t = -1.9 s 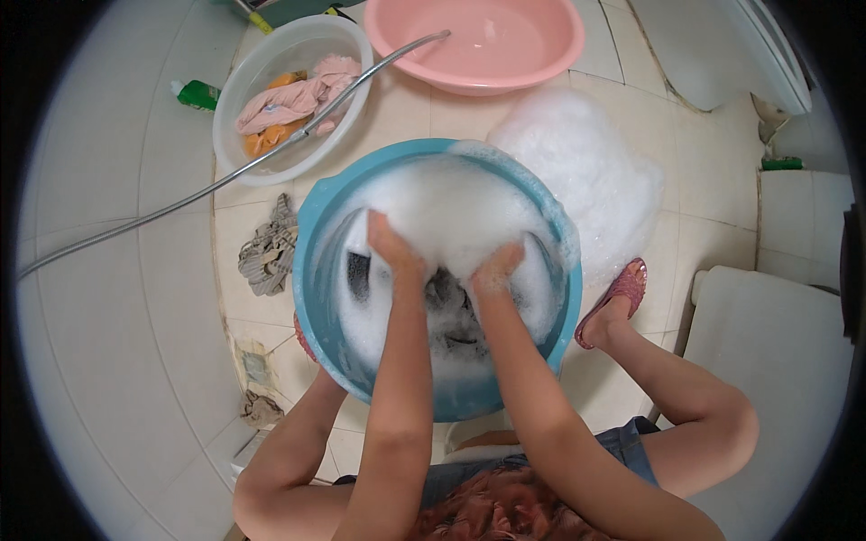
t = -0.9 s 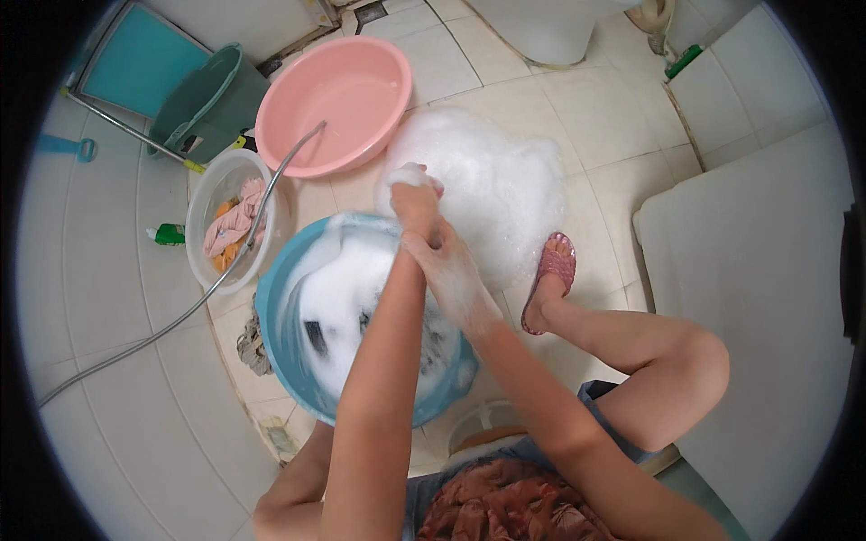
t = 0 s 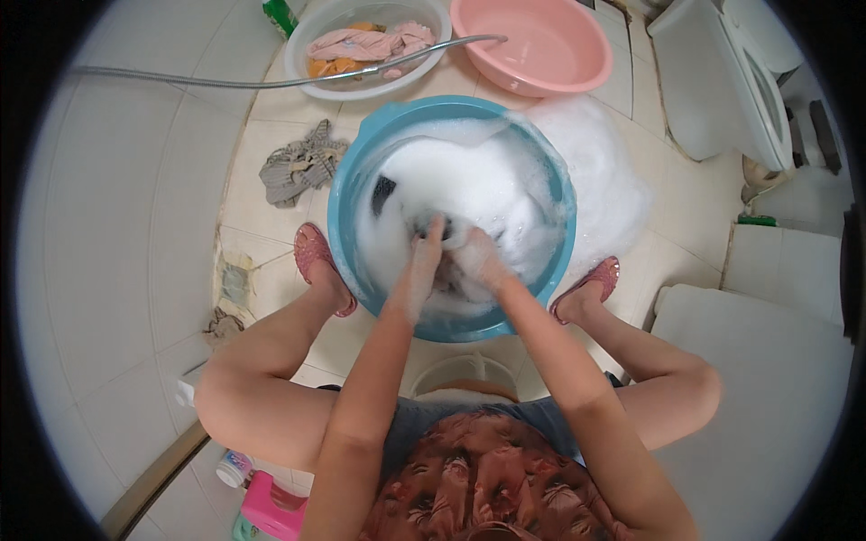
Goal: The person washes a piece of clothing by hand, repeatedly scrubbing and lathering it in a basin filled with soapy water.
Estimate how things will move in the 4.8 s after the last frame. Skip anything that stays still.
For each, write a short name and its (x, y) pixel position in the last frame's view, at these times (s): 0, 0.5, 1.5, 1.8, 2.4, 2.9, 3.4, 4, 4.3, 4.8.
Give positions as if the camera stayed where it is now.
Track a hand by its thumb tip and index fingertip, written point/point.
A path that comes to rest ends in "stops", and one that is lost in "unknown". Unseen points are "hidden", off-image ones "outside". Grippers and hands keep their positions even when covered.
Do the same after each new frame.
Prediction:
black garment: (444, 243) (443, 250) (450, 246) (431, 240) (469, 248) (466, 243) (472, 260) (468, 278) (457, 263) (491, 267)
left hand: (447, 231)/(439, 227) (452, 235)/(462, 208) (446, 221)/(442, 219) (434, 264)/(430, 247) (424, 242)/(445, 224) (439, 221)/(456, 218) (440, 226)/(455, 222) (436, 227)/(451, 222) (459, 246)/(469, 240) (450, 244)/(451, 219)
right hand: (441, 261)/(447, 245) (473, 205)/(484, 206) (475, 225)/(476, 224) (406, 275)/(414, 262) (490, 206)/(472, 213) (445, 246)/(446, 223) (487, 214)/(485, 199) (424, 277)/(444, 237) (459, 232)/(461, 226) (516, 204)/(518, 201)

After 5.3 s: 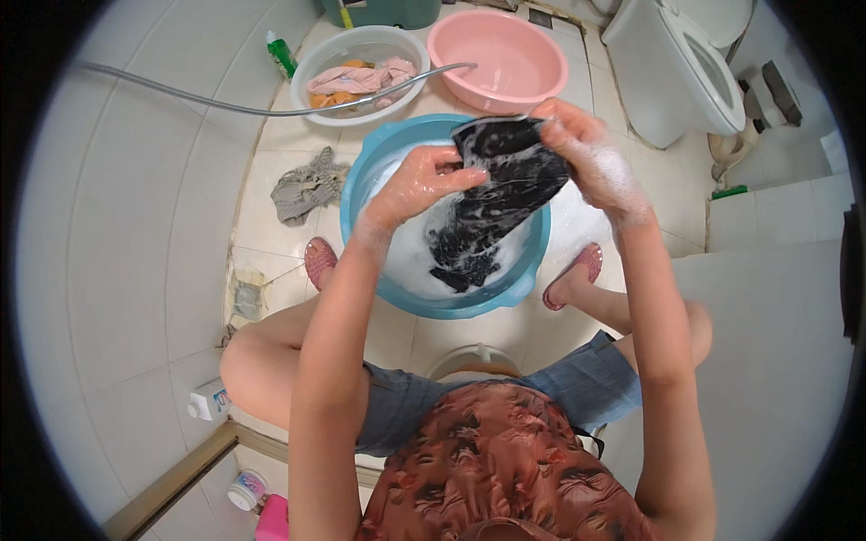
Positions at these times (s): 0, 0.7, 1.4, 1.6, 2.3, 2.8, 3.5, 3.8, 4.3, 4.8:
black garment: (494, 196) (472, 210) (529, 202) (479, 208) (494, 257) (465, 244) (450, 230) (452, 219) (464, 236) (468, 243)
left hand: (480, 180)/(483, 167) (470, 187)/(481, 163) (437, 190)/(450, 189) (423, 199)/(431, 201) (455, 221)/(434, 221) (447, 217)/(455, 231) (438, 227)/(457, 220) (410, 192)/(408, 200) (425, 216)/(424, 224) (446, 218)/(460, 223)
right hand: (540, 122)/(523, 131) (522, 156)/(512, 151) (640, 135)/(622, 128) (530, 154)/(521, 153) (500, 249)/(507, 234) (455, 248)/(456, 232) (445, 232)/(445, 220) (446, 185)/(448, 177) (473, 186)/(478, 187) (455, 218)/(463, 213)

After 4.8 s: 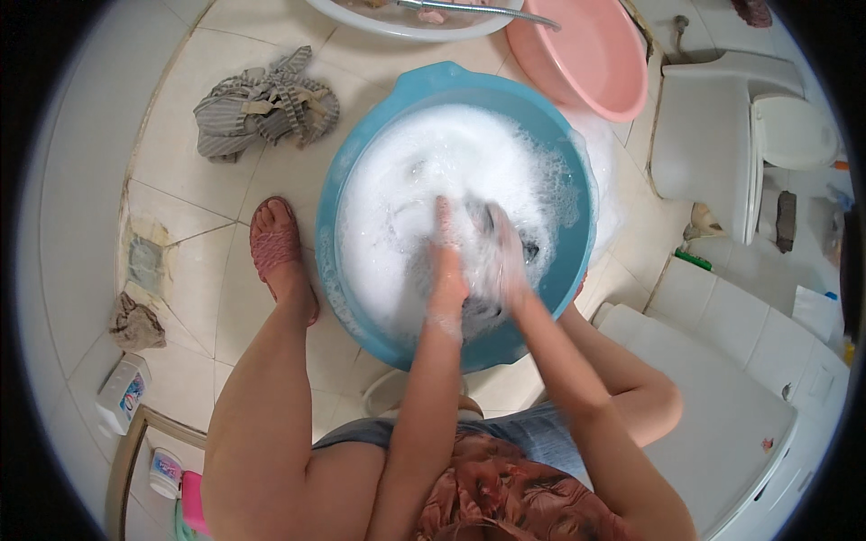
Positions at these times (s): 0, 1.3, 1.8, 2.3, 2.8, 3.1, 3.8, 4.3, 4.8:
black garment: (476, 257) (456, 248) (466, 238) (489, 266) (530, 239) (508, 235) (513, 252) (501, 237) (499, 231)
left hand: (456, 210)/(463, 212) (445, 201)/(414, 191) (459, 234)/(466, 227) (435, 211)/(433, 218) (520, 214)/(521, 209) (559, 211)/(555, 202) (504, 211)/(534, 220) (489, 220)/(505, 225) (517, 230)/(530, 239)
right hand: (480, 228)/(483, 215) (467, 207)/(472, 190) (458, 268)/(459, 255) (480, 213)/(477, 219) (546, 190)/(561, 172) (560, 217)/(562, 204) (515, 331)/(535, 320) (489, 275)/(510, 262) (533, 242)/(546, 235)

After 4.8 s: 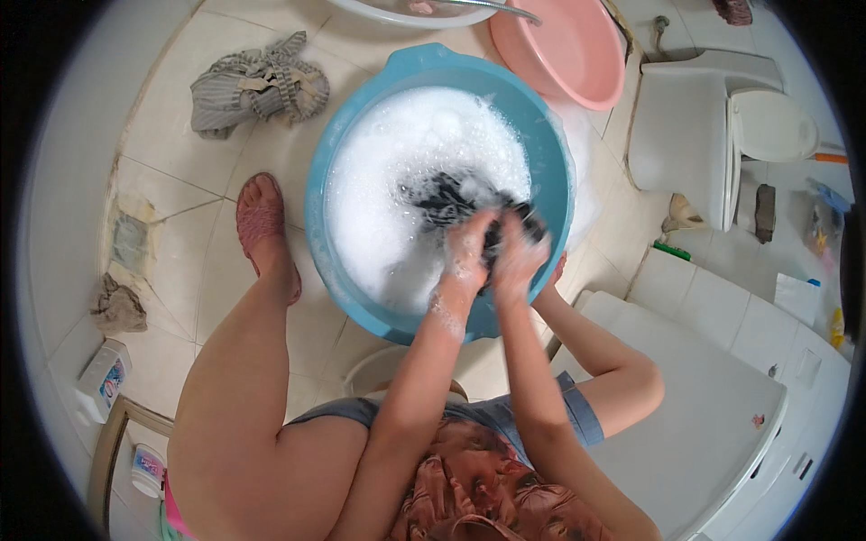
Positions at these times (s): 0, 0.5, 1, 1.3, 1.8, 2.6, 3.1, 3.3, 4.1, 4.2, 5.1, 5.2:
black garment: (471, 210) (500, 225) (501, 226) (481, 219) (487, 217) (458, 242) (500, 228) (502, 223) (510, 230) (523, 237) (468, 221) (453, 235)
left hand: (487, 207)/(500, 216) (526, 246)/(522, 246) (493, 216)/(501, 211) (495, 208)/(509, 207) (573, 251)/(546, 239) (469, 215)/(477, 201) (491, 198)/(483, 194) (461, 170)/(461, 177) (531, 211)/(524, 207) (521, 210)/(510, 193) (441, 194)/(430, 188) (421, 202)/(428, 193)
right hand: (503, 219)/(515, 213) (522, 224)/(533, 206) (508, 227)/(527, 221) (516, 226)/(529, 226) (523, 237)/(548, 190) (462, 278)/(480, 241) (513, 219)/(518, 205) (572, 231)/(556, 227) (530, 263)/(548, 226) (559, 259)/(563, 225) (455, 222)/(456, 204) (437, 254)/(443, 231)

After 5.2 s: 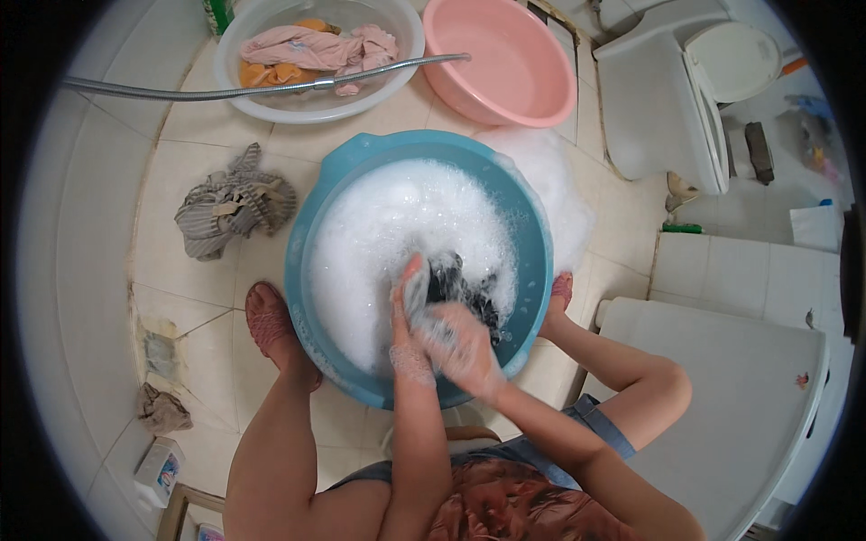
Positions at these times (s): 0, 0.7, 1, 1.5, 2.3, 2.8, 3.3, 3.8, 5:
black garment: (447, 295) (481, 300) (488, 311) (547, 310) (555, 272) (541, 307) (565, 294) (475, 277) (478, 282)
left hand: (410, 272)/(418, 257) (481, 290)/(469, 277) (465, 320)/(457, 274) (453, 312)/(452, 280) (473, 292)/(473, 270) (541, 305)/(529, 267) (443, 234)/(513, 212) (475, 284)/(469, 257) (463, 273)/(476, 254)
right hand: (431, 319)/(433, 296) (497, 250)/(479, 252) (507, 319)/(500, 287) (603, 286)/(588, 253) (614, 287)/(624, 213) (539, 258)/(545, 234) (627, 286)/(627, 260) (487, 279)/(499, 261) (511, 227)/(507, 234)

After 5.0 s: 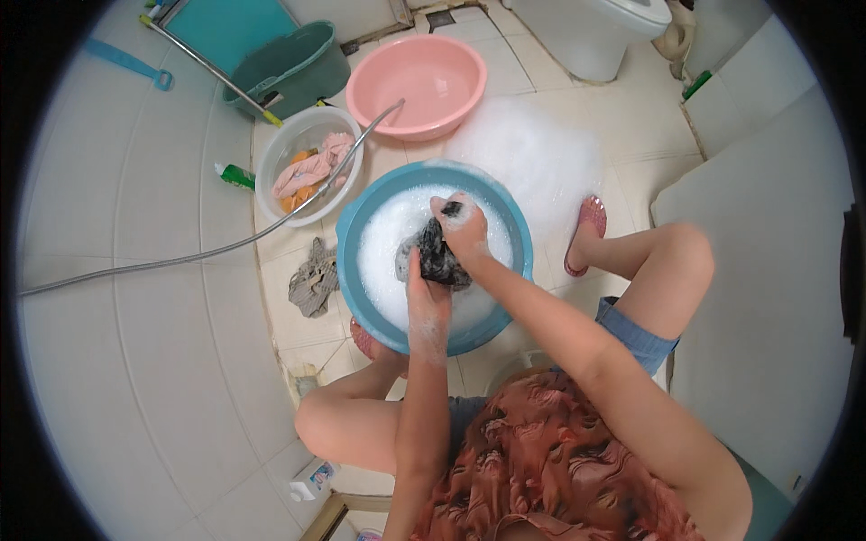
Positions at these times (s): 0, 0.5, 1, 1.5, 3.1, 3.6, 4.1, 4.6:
black garment: (438, 253) (436, 260) (426, 264) (454, 264) (469, 281) (441, 272) (457, 278) (463, 300)
left hand: (417, 253)/(434, 236) (434, 260)/(446, 242) (436, 270)/(440, 245) (463, 270)/(458, 261) (454, 275)/(456, 263) (468, 296)/(445, 265) (417, 268)/(438, 255) (442, 273)/(449, 262)
right hand: (433, 208)/(442, 212) (432, 260)/(437, 246) (424, 256)/(434, 248) (451, 246)/(462, 239) (463, 243)/(454, 243) (432, 261)/(439, 244) (458, 243)/(453, 241) (435, 248)/(441, 238)

